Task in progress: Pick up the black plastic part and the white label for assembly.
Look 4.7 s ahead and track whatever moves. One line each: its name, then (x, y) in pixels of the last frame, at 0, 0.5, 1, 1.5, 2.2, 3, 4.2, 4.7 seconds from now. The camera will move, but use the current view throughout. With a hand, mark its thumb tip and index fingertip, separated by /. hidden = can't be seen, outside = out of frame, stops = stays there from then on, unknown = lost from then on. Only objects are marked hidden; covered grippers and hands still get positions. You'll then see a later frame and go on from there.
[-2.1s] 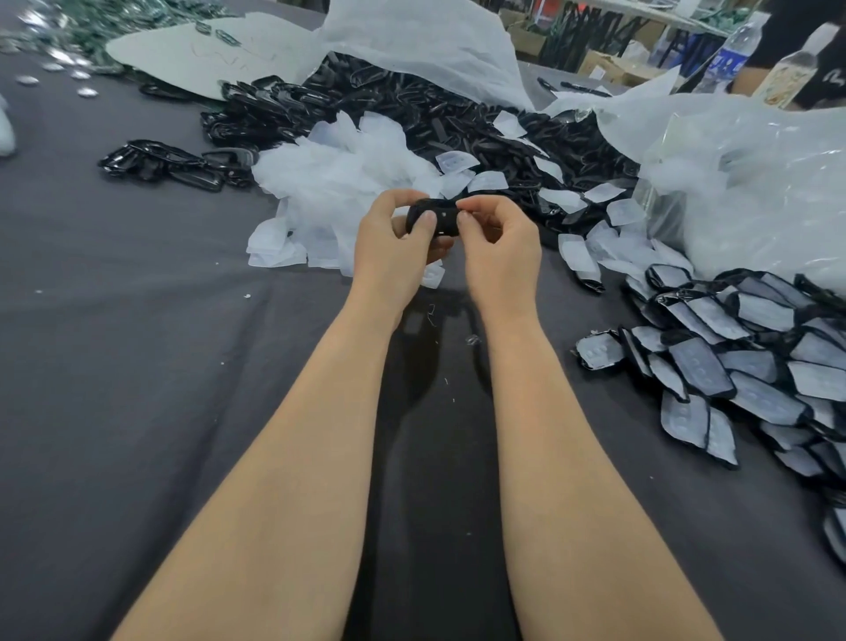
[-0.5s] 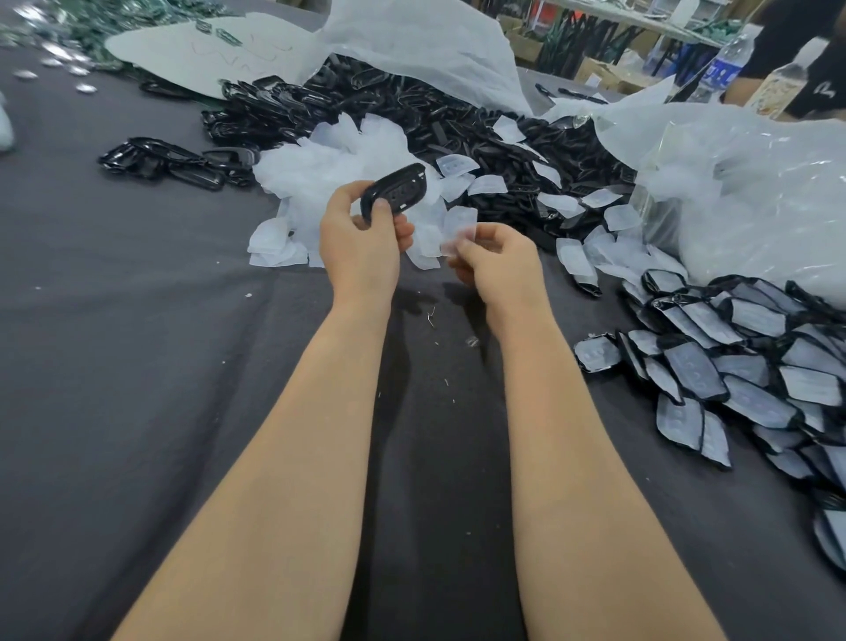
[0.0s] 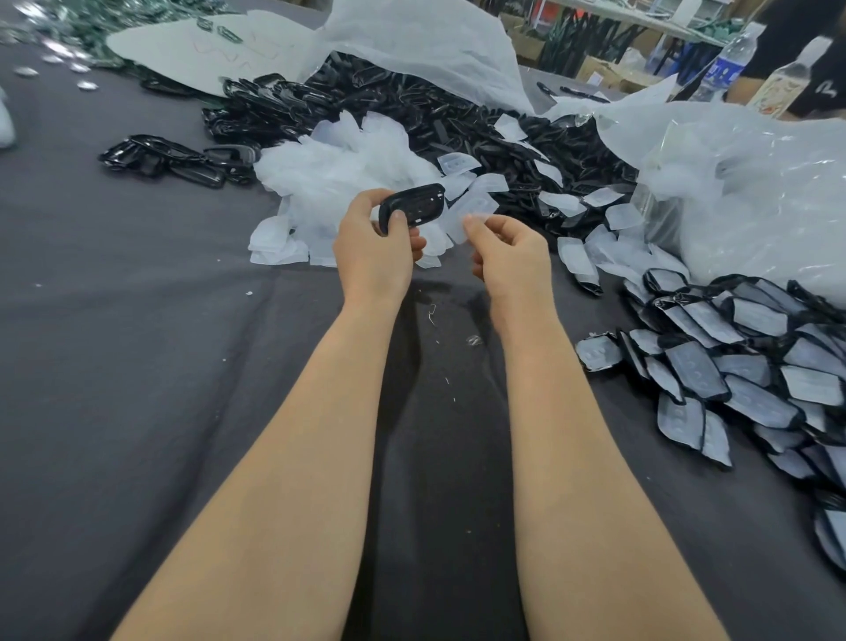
glossy black plastic shell: (411, 207) (421, 213) (423, 217) (448, 216) (460, 223) stops
left hand: (391, 212)/(395, 193) (400, 216)/(406, 196) (406, 218)/(415, 196) (434, 217)/(448, 198) (436, 222)/(452, 202) (429, 220)/(442, 201) (437, 219)/(439, 200) (442, 223)/(445, 201)
right hand: (464, 219)/(464, 225) (478, 217)/(477, 213) (474, 215)/(474, 198) (478, 214)/(477, 213) (475, 222)/(486, 217) (464, 216)/(473, 220) stops

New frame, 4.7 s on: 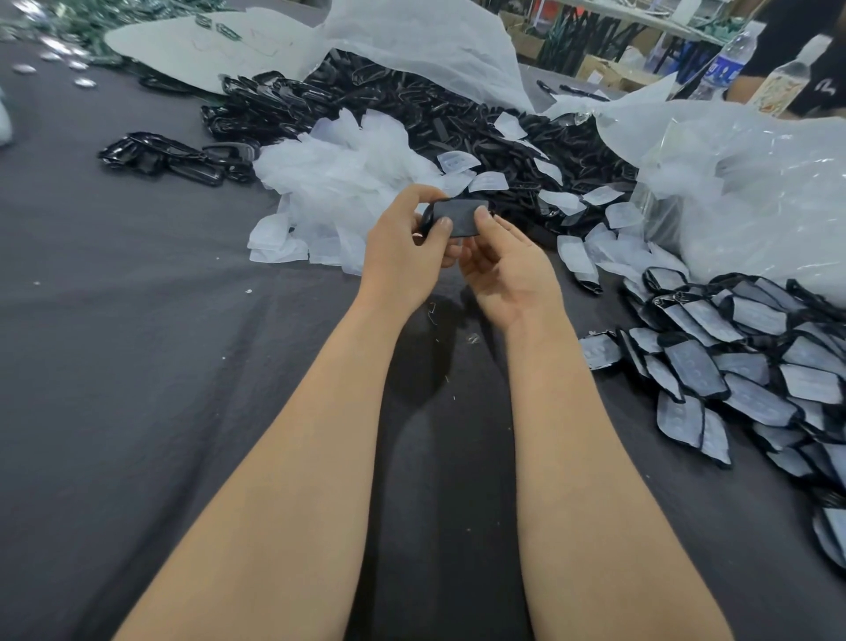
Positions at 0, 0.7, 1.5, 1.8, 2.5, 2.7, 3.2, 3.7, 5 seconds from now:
left hand: (442, 221)/(444, 199) (434, 221)/(434, 203) (434, 216)/(442, 194) (439, 214)/(447, 191) (433, 221)/(438, 202) (435, 219)/(437, 203) (433, 219)/(435, 201) (439, 216)/(433, 206) (443, 210)/(441, 221)
right hand: (469, 213)/(477, 216) (467, 216)/(478, 210) (467, 208)/(469, 215) (469, 210)/(483, 213) (467, 218)/(462, 223) (466, 221)/(464, 223) (461, 218)/(458, 219) (458, 219)/(458, 222) (457, 213)/(463, 209)

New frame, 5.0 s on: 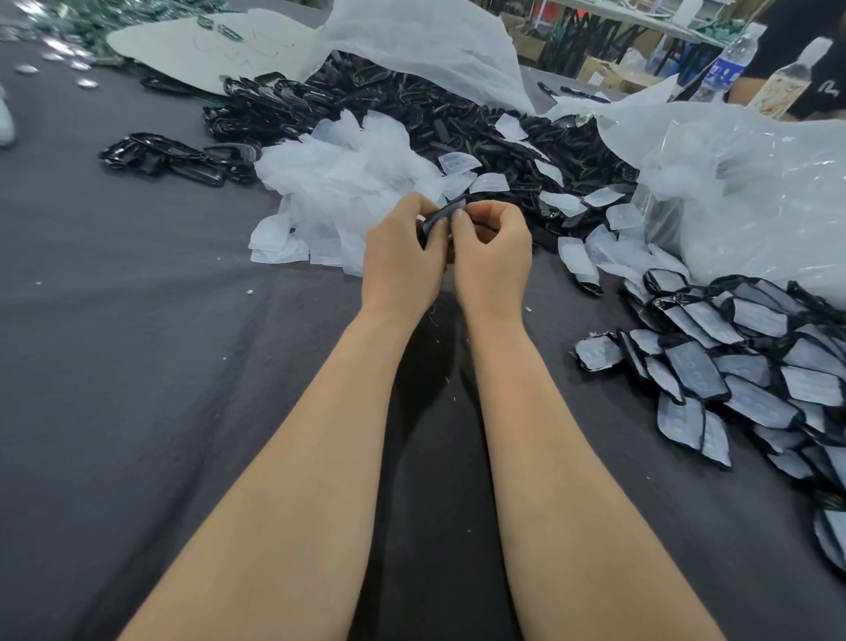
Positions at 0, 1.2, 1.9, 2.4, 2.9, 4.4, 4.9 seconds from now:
glossy black plastic shell: (443, 219) (452, 228) (446, 230) (450, 233) (454, 234) (449, 227) (456, 228)
translucent white label: (446, 215) (454, 226) (447, 227) (453, 232) (456, 234) (453, 226) (459, 226)
left hand: (445, 211)/(442, 222) (448, 224)/(454, 222) (447, 224)/(447, 231) (445, 224)/(449, 234) (443, 229)/(459, 233) (429, 237)/(435, 210) (441, 231)/(434, 215)
right hand: (458, 214)/(464, 211) (467, 225)/(466, 224) (471, 219)/(466, 223) (462, 221)/(465, 217) (470, 221)/(474, 218) (474, 235)/(461, 227) (468, 230)/(466, 232)

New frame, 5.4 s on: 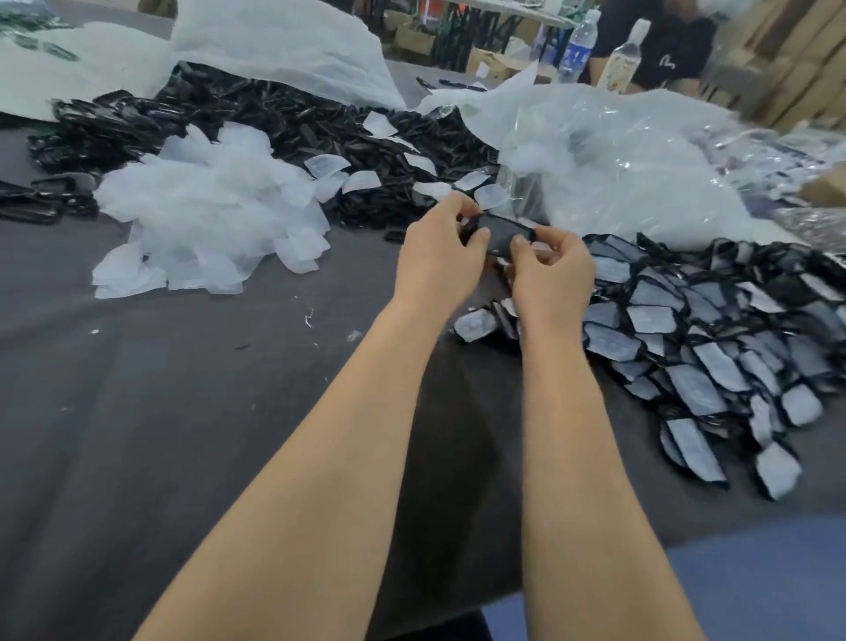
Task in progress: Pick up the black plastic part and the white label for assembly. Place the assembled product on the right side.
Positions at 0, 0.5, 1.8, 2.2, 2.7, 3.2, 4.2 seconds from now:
glossy black plastic shell: (498, 234) (577, 276) hidden hidden hidden hidden (556, 288)
translucent white label: (501, 234) (577, 273) hidden hidden hidden hidden (556, 286)
glossy black plastic shell: hidden hidden outside outside outside outside (324, 218)
left hand: (483, 229)/(479, 216) (546, 267)/(527, 254) outside outside outside outside (314, 226)/(327, 229)
right hand: (514, 232)/(524, 226) (594, 285)/(611, 271) (54, 196)/(37, 179) (54, 210)/(51, 205) (50, 198)/(45, 201) outside (388, 244)/(389, 225)

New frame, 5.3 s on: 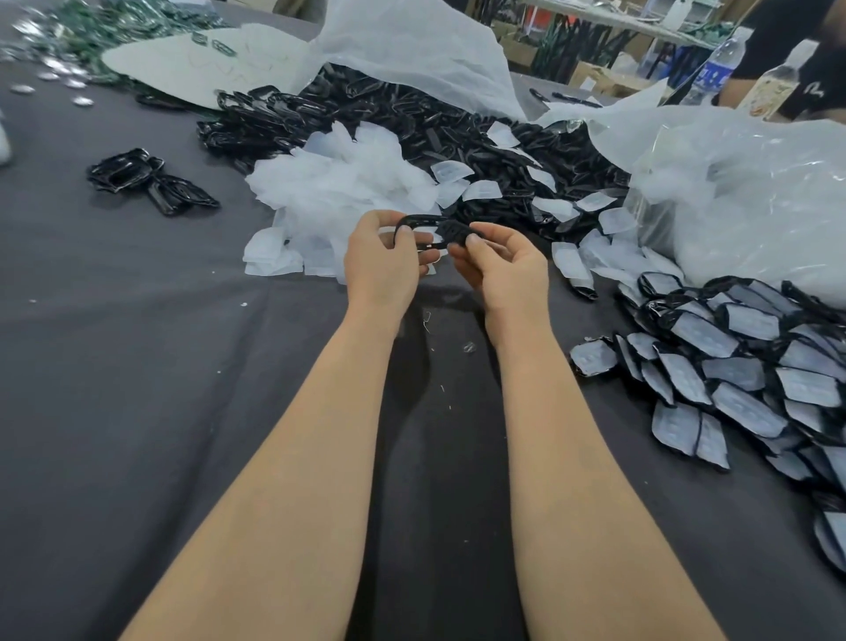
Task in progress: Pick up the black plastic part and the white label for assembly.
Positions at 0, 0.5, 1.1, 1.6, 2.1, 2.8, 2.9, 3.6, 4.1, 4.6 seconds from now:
glossy black plastic shell: (426, 231) (441, 232) (438, 239) (355, 187) (386, 198) (430, 222) (432, 223) (456, 225) (460, 229) (449, 236)
small black plastic insert: (455, 233) (450, 233) (446, 239) (362, 182) (393, 193) (438, 219) (439, 221) hidden hidden hidden
translucent white label: hidden hidden hidden (425, 246) (429, 253) (484, 222) (478, 215) (461, 227) (466, 228) (453, 233)
left hand: (398, 228)/(403, 216) (430, 230)/(429, 221) (426, 233)/(429, 225) (343, 197)/(339, 192) (374, 205)/(371, 200) (412, 226)/(412, 212) (413, 228)/(416, 213) (459, 229)/(452, 222) (458, 234)/(455, 224) (440, 235)/(438, 226)
right hand: (469, 242)/(470, 230) (469, 232)/(468, 227) (457, 237)/(464, 230) (419, 242)/(446, 240) (447, 235)/(441, 238) (491, 223)/(503, 205) (489, 217)/(491, 208) (478, 222)/(479, 229) (484, 225)/(494, 229) (467, 231)/(476, 227)

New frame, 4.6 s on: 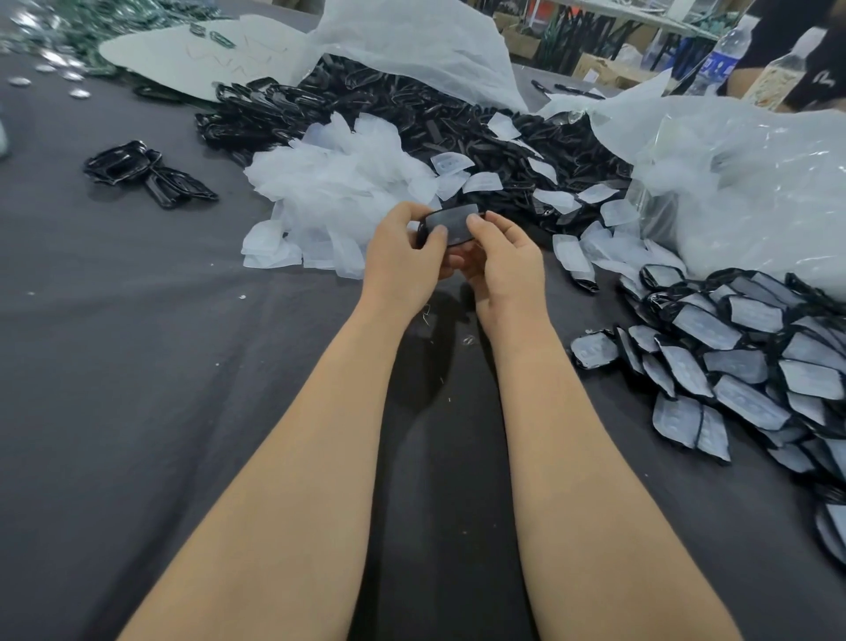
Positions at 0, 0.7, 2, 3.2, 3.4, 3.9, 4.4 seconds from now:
left hand: (439, 227)/(437, 218) (439, 228)/(448, 227) (437, 230)/(438, 227) (439, 221)/(448, 221) (445, 226)/(454, 226) (444, 228)/(455, 231) (440, 230)/(450, 233)
right hand: (467, 223)/(476, 218) (471, 222)/(466, 224) (454, 233)/(455, 225) (462, 224)/(460, 223) (470, 227)/(468, 229) (461, 227)/(462, 228) (470, 224)/(458, 232)

